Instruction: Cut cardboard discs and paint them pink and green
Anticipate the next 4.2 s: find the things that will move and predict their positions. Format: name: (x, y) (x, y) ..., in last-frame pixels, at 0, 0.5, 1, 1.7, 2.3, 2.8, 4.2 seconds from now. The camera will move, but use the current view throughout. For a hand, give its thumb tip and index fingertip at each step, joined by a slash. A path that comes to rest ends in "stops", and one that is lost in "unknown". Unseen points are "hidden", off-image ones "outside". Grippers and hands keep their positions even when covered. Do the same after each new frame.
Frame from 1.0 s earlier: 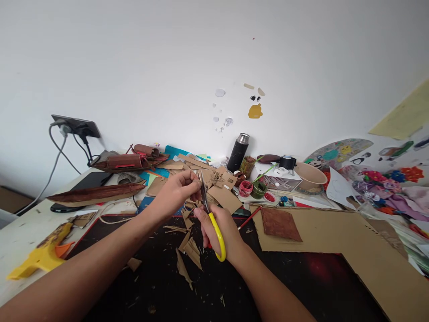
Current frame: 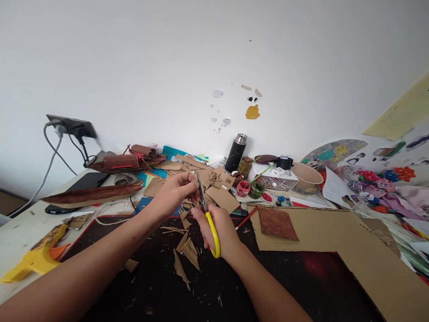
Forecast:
scissors with yellow and red handles: (206, 216) (205, 216) (222, 205) (226, 202) (226, 202) (223, 203) (236, 194)
small cardboard disc: (196, 177) (195, 177) (204, 187) (209, 193) (210, 194) (208, 195) hidden
left hand: (204, 185)/(195, 188) (203, 183)/(194, 185) (209, 189)/(200, 193) (214, 194)/(205, 203) (214, 195)/(207, 197) (212, 197)/(206, 198) (222, 254)/(221, 243)
right hand: (188, 212)/(193, 216) (184, 221)/(191, 212) (207, 194)/(208, 199) (212, 191)/(213, 199) (212, 192)/(213, 198) (210, 193)/(211, 200) (227, 182)/(224, 193)

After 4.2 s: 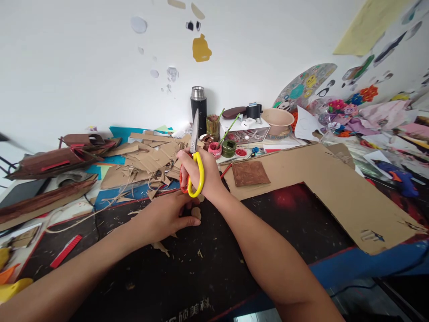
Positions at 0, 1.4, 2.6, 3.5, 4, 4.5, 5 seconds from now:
scissors with yellow and red handles: (193, 157) (193, 157) (192, 159) (190, 159) (188, 162) (184, 166) (164, 189)
left hand: (198, 218)/(197, 209) (194, 201)/(195, 198) (191, 199)/(195, 190) (187, 192)/(191, 192) (188, 194)/(192, 193) (150, 189)/(154, 187) (117, 188)/(120, 178)
right hand: (175, 147)/(180, 161) (175, 147)/(179, 159) (173, 149)/(177, 161) (171, 151)/(177, 162) (169, 153)/(175, 164) (163, 162)/(172, 168) (140, 190)/(151, 195)

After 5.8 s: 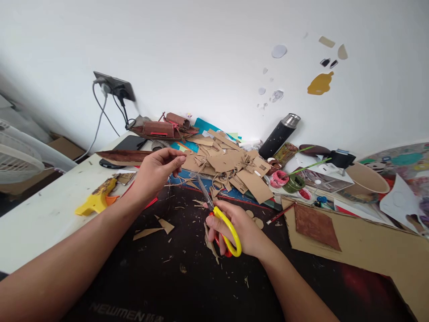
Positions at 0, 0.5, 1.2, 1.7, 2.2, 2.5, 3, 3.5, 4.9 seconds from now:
scissors with yellow and red handles: (214, 213) (205, 222) (200, 221) (189, 228) (184, 232) stops
green-handled paintbrush: (308, 167) (308, 167) (308, 167) (308, 167) (308, 167) (308, 167) (308, 167) (308, 167) (295, 170)
small cardboard disc: (183, 155) (183, 153) (184, 156) (185, 156) (186, 153) (191, 157) (200, 178) (212, 183) (278, 189)
left hand: (188, 157)/(185, 158) (188, 155)/(184, 160) (191, 157)/(185, 158) (192, 157)/(185, 160) (196, 156)/(188, 158) (200, 162)/(194, 163) (207, 183)/(207, 176) (222, 189)/(215, 181) (276, 192)/(280, 191)
right hand: (203, 218)/(205, 216) (192, 231)/(197, 227) (185, 229)/(188, 222) (182, 242)/(185, 219) (168, 248)/(182, 231) (165, 249)/(183, 232) (172, 245)/(186, 227) (261, 189)/(250, 197) (289, 168)/(285, 173)

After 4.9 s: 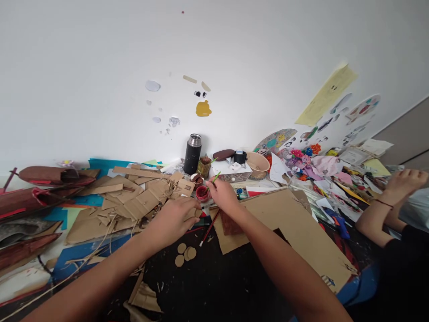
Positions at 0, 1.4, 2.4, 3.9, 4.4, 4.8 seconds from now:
green-handled paintbrush: (214, 179) (219, 181) (229, 182) (211, 222) (210, 227) (211, 228)
small cardboard disc: (198, 213) hidden (192, 213) (173, 273) (180, 266) (178, 269)
left hand: (196, 218)/(200, 213) (208, 213)/(212, 208) (196, 216)/(195, 210) (172, 279)/(180, 268) (179, 270)/(186, 260) (178, 274)/(183, 263)
right hand: (208, 182)/(207, 186) (212, 181)/(209, 188) (230, 172)/(225, 182) (214, 211)/(207, 221) (214, 215)/(206, 225) (214, 217)/(206, 226)

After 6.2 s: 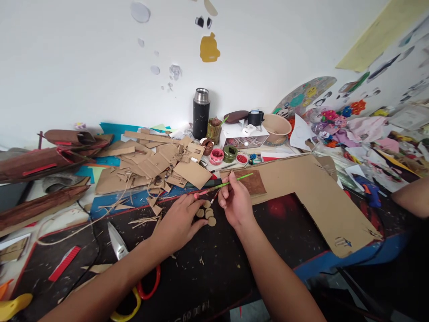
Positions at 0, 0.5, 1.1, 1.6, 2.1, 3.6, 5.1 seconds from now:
green-handled paintbrush: (227, 184) (226, 183) (227, 190) (230, 188) (230, 186) (220, 190) (226, 188)
small cardboard disc: hidden hidden (191, 219) (198, 201) stops
left hand: (204, 217)/(207, 204) (205, 220)/(203, 214) (188, 222)/(190, 215) (198, 205)/(198, 197) (199, 205)/(199, 198) (197, 204)/(197, 201) (193, 205)/(199, 198)
right hand: (233, 170)/(224, 182) (234, 168)/(227, 181) (232, 175)/(226, 187) (235, 175)/(229, 187) (234, 174)/(227, 186) (211, 186)/(208, 199) (219, 182)/(214, 195)

